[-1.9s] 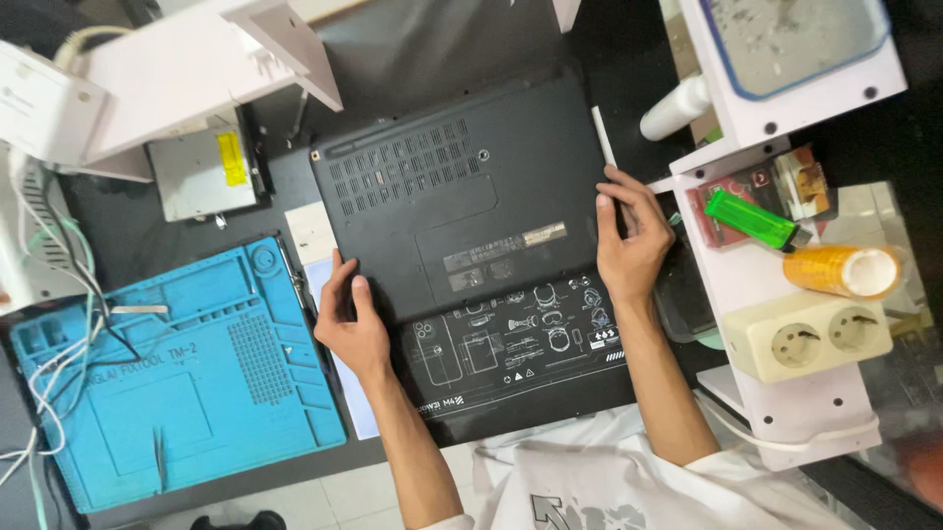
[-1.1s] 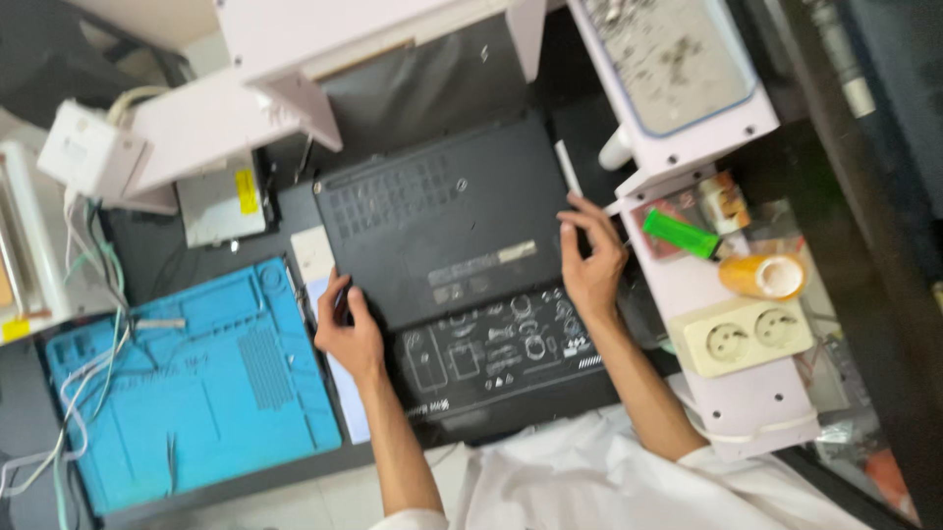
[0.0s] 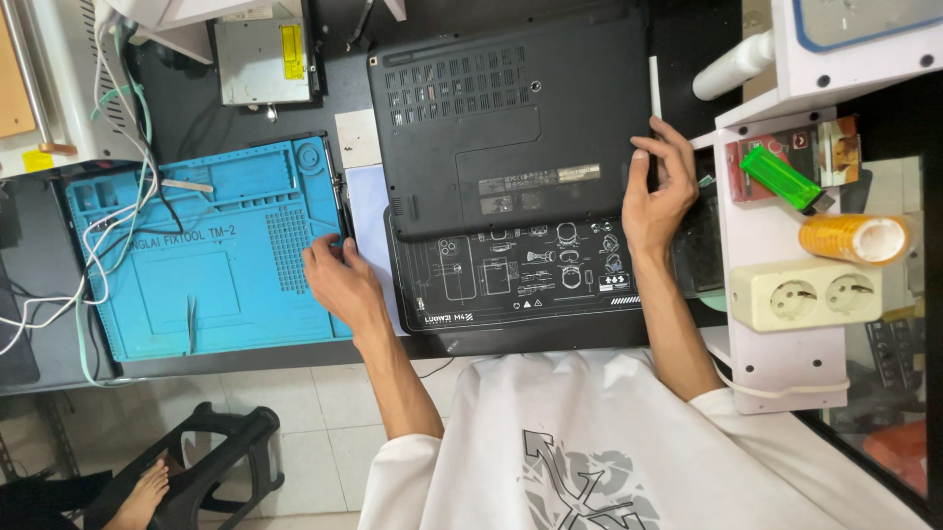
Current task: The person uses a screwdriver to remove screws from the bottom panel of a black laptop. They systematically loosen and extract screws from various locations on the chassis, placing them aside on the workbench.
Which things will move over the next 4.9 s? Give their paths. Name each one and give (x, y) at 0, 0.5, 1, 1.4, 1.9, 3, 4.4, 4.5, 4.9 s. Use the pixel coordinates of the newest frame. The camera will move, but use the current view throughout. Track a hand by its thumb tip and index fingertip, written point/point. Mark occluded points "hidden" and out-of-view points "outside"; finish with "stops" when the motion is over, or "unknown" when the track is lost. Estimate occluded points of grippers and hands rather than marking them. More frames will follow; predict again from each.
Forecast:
black-handled screwdriver: (342, 206) (343, 216) (446, 210) (510, 231) (519, 237) (517, 256) (471, 236) (467, 226) (505, 93)
left hand: (350, 243)/(336, 240) (353, 248)/(342, 247) (413, 248)/(409, 234) (457, 250)/(463, 237) (465, 254)/(472, 242) (472, 258)/(475, 258) (434, 249)/(428, 243) (429, 240)/(423, 233) (472, 110)/(453, 117)
right hand: (640, 153)/(634, 141) (638, 152)/(633, 138) (576, 199)/(603, 154) (568, 225)/(562, 209) (563, 232)/(565, 213) (571, 239)/(573, 231) (557, 217)/(557, 212) (550, 209)/(552, 204) (523, 163)/(531, 119)

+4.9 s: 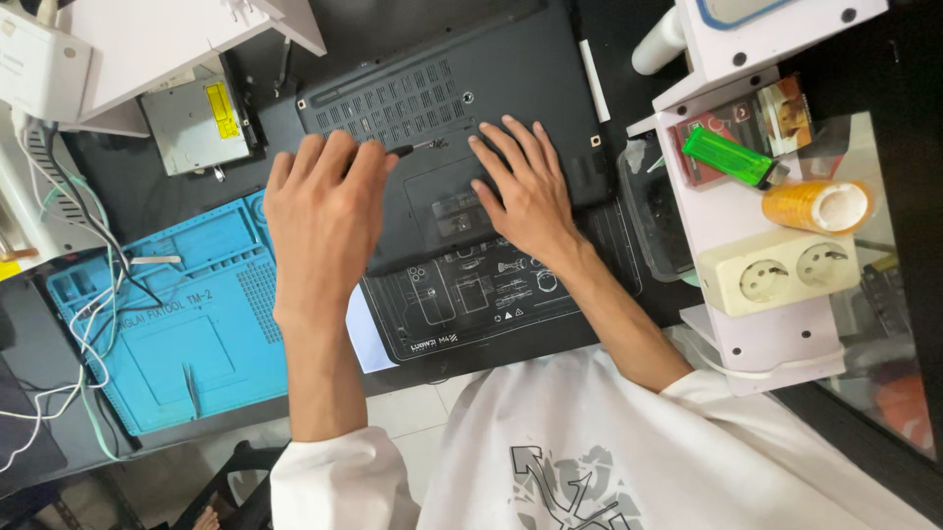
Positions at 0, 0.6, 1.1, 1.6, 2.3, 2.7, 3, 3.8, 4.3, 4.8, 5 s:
black-handled screwdriver: (401, 152) (443, 112) (468, 103) (463, 102) (463, 105) (456, 99) (409, 114) (408, 103) (434, 98) (439, 107) (430, 102)
left hand: (392, 158)/(373, 170) (427, 131)/(421, 110) (433, 122)/(440, 107) (454, 104)/(427, 87) (448, 106)/(423, 89) (428, 99)/(431, 86) (395, 108)/(372, 110) (399, 99)/(378, 95) (431, 90)/(406, 80) (426, 97)/(403, 90) (430, 102)/(404, 92)
right hand: (475, 183)/(473, 139) (473, 181)/(472, 135) (472, 182)/(472, 135) (472, 180)/(474, 135) (471, 182)/(472, 136) (473, 181)/(474, 136) (480, 156)/(491, 112) (480, 118)/(476, 112) stops

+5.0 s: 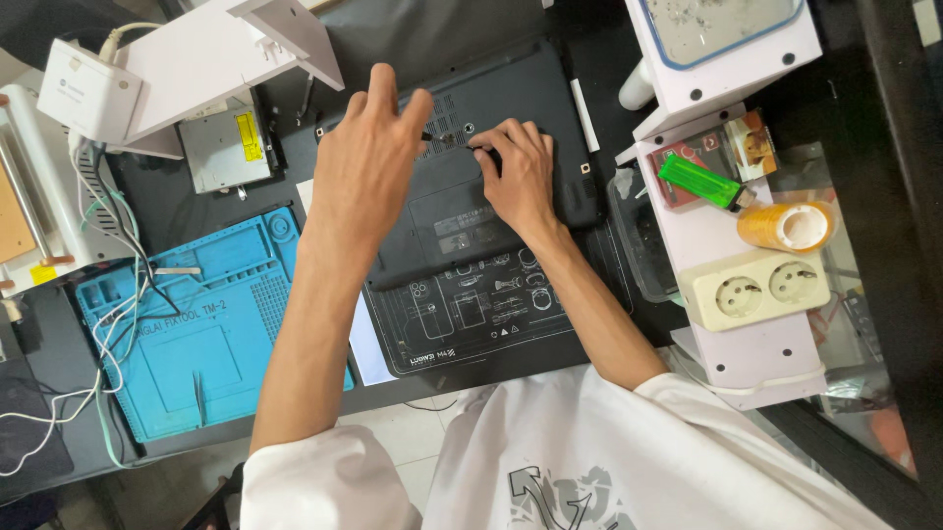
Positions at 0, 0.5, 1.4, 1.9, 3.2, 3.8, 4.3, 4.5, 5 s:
black-handled screwdriver: (427, 137) (411, 150) (428, 236) (427, 259) (434, 275) (438, 277) (452, 277) stops
left hand: (427, 137)/(404, 128) (397, 143)/(371, 148) (393, 241)/(394, 265) (388, 260)/(400, 287) (416, 286)/(411, 287) (416, 284)/(414, 296) (426, 277)/(425, 303) stops
right hand: (478, 153)/(474, 145) (475, 161)/(470, 148) (463, 212)/(464, 209) (481, 240)/(477, 224) (484, 262)/(481, 248) (490, 260)/(491, 246) (494, 270)/(491, 255) (498, 265)/(492, 254) (496, 252)/(491, 248)

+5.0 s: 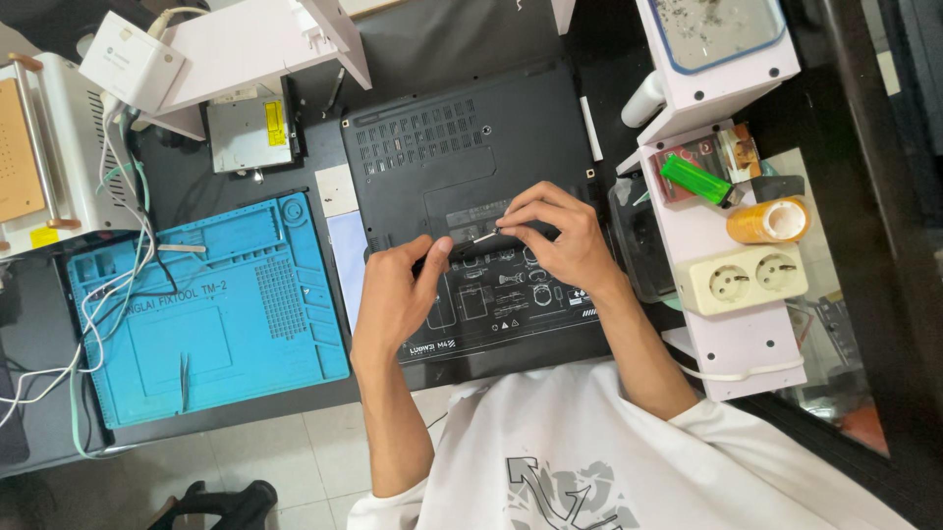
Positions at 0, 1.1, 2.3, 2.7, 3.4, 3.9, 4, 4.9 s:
black-handled screwdriver: (467, 243) (441, 232) (377, 159) (388, 149) (414, 143) (414, 142) (414, 142) (402, 138)
left hand: (448, 238)/(438, 267) (418, 236)/(410, 238) (371, 157)/(353, 166) (383, 154)/(372, 151) (397, 146)/(387, 134) (385, 138)/(384, 137) (394, 137)/(388, 132) (392, 137)/(381, 121)
right hand: (508, 229)/(505, 223) (523, 207)/(526, 201) (476, 210)/(471, 165) stops

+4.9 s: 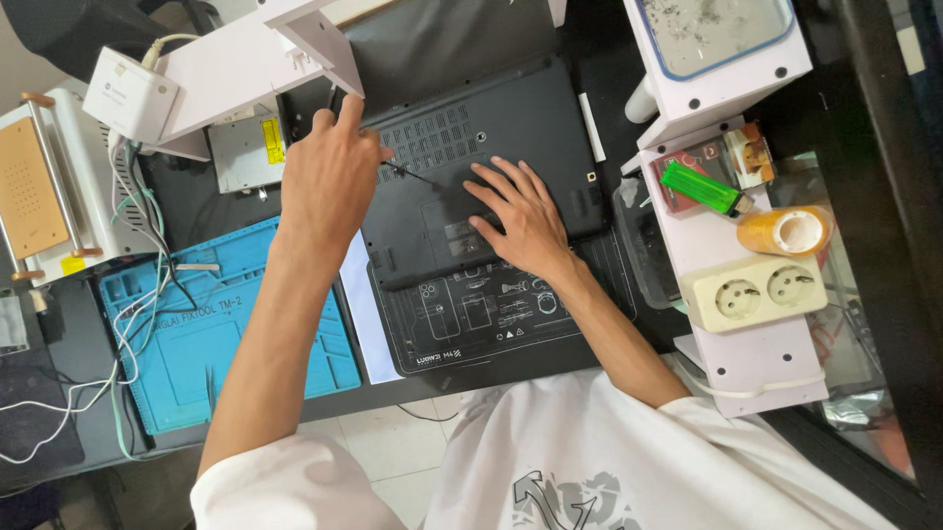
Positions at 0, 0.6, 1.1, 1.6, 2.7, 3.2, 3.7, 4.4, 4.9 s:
black-handled screwdriver: (387, 163) (377, 168) (365, 179) (406, 230) (439, 255) (448, 263) (451, 265) (454, 267) (456, 271)
left hand: (377, 163)/(364, 148) (370, 166)/(360, 155) (359, 181)/(347, 177) (375, 231)/(371, 247) (417, 257)/(405, 279) (424, 261)/(414, 294) (428, 268)/(421, 285) (428, 267)/(423, 294) (444, 281)/(435, 288)
right hand: (473, 221)/(467, 186) (473, 222)/(467, 188) (474, 224)/(467, 190) (490, 218)/(486, 193) (500, 250)/(492, 228) (499, 253)/(497, 238) (501, 251)/(499, 236) (506, 250)/(505, 232) (506, 258)/(505, 243)

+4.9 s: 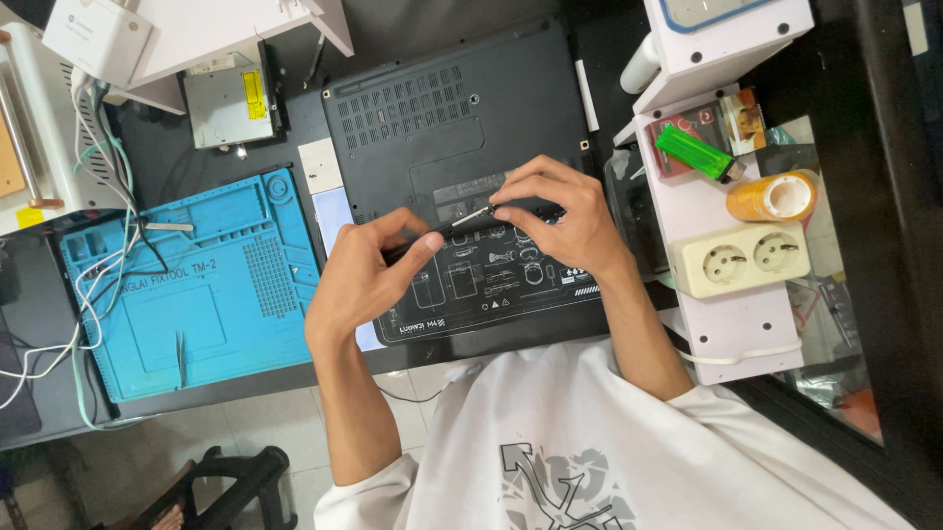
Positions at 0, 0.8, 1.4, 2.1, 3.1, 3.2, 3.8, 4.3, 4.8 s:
black-handled screwdriver: (448, 227) (453, 227) (449, 227) (447, 229) (449, 234) (448, 234) (445, 233) (415, 218) (416, 214)
left hand: (435, 235)/(426, 245) (440, 234)/(428, 247) (432, 226)/(425, 252) (426, 225)/(431, 255) (428, 225)/(440, 255) (428, 225)/(440, 256) (425, 228)/(436, 253) (399, 229)/(396, 220) (405, 223)/(397, 209)
right hand: (498, 215)/(498, 198) (493, 220)/(489, 211) (496, 227)/(494, 201) (502, 220)/(498, 198) (509, 207)/(508, 193) (508, 210)/(506, 194) (511, 204)/(514, 193) (518, 174)/(520, 173) (508, 182)/(511, 179)

